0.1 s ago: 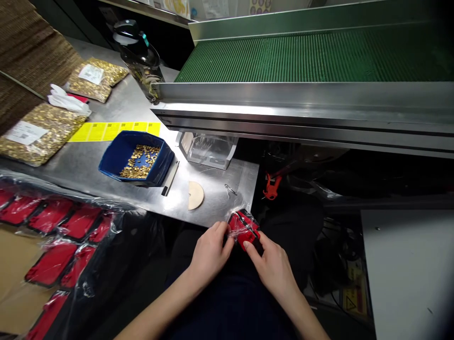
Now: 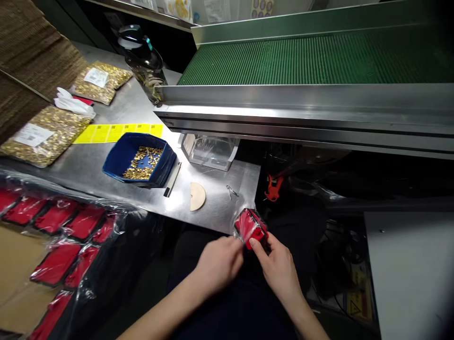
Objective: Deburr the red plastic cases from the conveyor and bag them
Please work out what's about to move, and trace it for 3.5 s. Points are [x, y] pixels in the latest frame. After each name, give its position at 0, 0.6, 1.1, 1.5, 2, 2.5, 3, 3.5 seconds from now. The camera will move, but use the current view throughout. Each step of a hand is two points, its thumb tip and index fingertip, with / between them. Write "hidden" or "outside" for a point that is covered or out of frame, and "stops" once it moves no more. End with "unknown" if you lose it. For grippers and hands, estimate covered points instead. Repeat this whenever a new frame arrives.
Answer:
clear plastic bag: [247, 222] [243, 258] [234, 262] [224, 264] [222, 261] [226, 261] [229, 258] [230, 255]
red plastic case with black rim: [250, 228] [238, 267] [224, 269] [220, 271] [221, 268] [226, 265] [223, 264] [227, 259]
left hand: [243, 253]/[243, 257] [246, 300]/[253, 245] [224, 276]/[238, 237] [219, 240]/[235, 251] [227, 237]/[236, 247] [235, 246]/[240, 246] [231, 250]/[235, 241] [235, 260]/[237, 236]
right hand: [252, 241]/[251, 240] [246, 252]/[239, 268] [255, 235]/[254, 233] [241, 255]/[236, 238] [238, 241]/[234, 220] [235, 241]/[233, 244] [251, 258]/[246, 240] [238, 245]/[236, 249]

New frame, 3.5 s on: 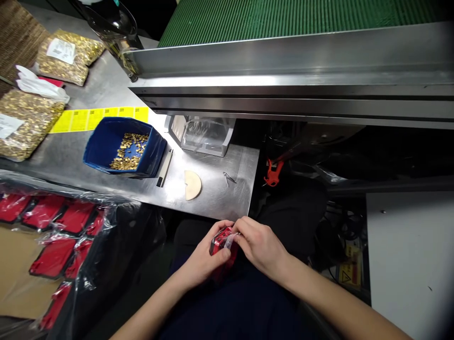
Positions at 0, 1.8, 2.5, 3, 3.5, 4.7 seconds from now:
clear plastic bag: [226, 245] hidden hidden [156, 272] [194, 262] [189, 245]
red plastic case with black rim: [223, 248] hidden hidden [153, 276] [194, 262] [189, 245]

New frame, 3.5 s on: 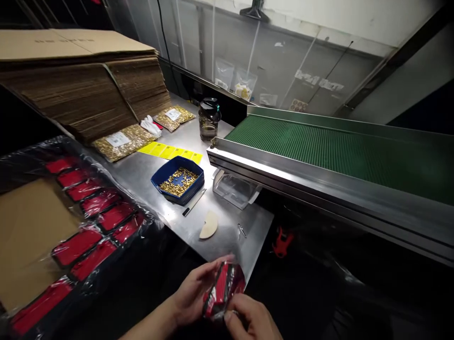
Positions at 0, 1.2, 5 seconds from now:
clear plastic bag: [224, 290] [231, 274] [85, 222]
red plastic case with black rim: [224, 290] [231, 274] [85, 222]
left hand: [221, 265]/[234, 256] [228, 285]/[232, 263] [206, 184]/[197, 187]
right hand: [224, 312]/[228, 327] [233, 293]/[229, 283] unknown

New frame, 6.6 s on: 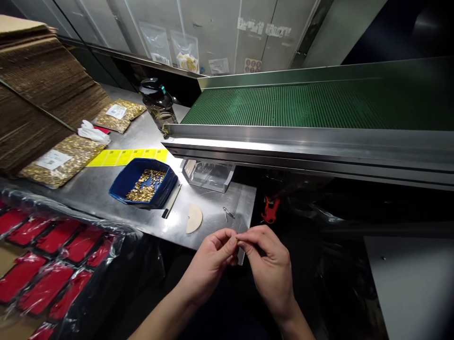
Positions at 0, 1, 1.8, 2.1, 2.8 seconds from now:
small brass inserts: [237, 240] [242, 242] [245, 243] [247, 243] [251, 252]
left hand: [239, 237]/[240, 245] [245, 240]/[241, 248] [243, 239]/[240, 245] [249, 241]/[247, 242] [254, 252]/[249, 252]
right hand: [242, 241]/[236, 241] [248, 245]/[241, 244] [319, 228]/[327, 212] [309, 239]/[312, 236] [256, 252]/[254, 252]

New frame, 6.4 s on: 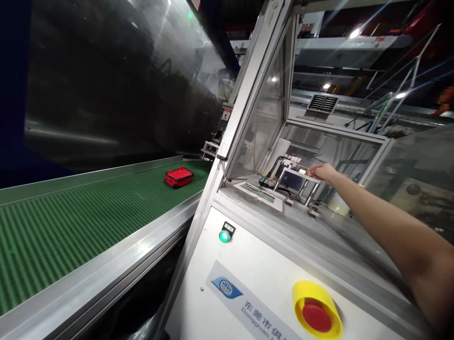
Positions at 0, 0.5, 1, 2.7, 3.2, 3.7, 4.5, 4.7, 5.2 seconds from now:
red plastic case with black rim: [179, 177] [179, 177] [179, 177] [78, 205] hidden hidden hidden hidden hidden

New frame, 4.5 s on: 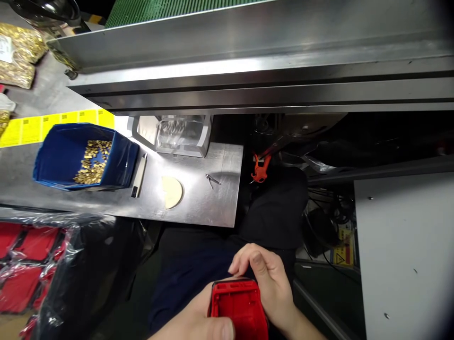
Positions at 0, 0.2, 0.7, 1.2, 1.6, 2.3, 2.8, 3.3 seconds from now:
red plastic case with black rim: [239, 311] [240, 312] [239, 313] [236, 314] [225, 308] [227, 308] [228, 306] [235, 310]
metal nail clipper: [212, 179] [212, 179] [212, 179] [212, 179] [214, 182] [231, 256] [224, 279] [230, 271]
left hand: [237, 330]/[262, 312] [238, 332]/[263, 311] [236, 323]/[259, 306] [214, 320]/[253, 294] outside/[236, 288] [207, 320]/[231, 289] [226, 324]/[230, 304] [230, 313]/[244, 284]
right hand: [253, 252]/[242, 280] [255, 254]/[247, 282] [258, 253]/[252, 281] [267, 244]/[266, 267] [215, 190]/[217, 186] [229, 255]/[226, 250] [227, 289]/[222, 282] [236, 279]/[228, 273]

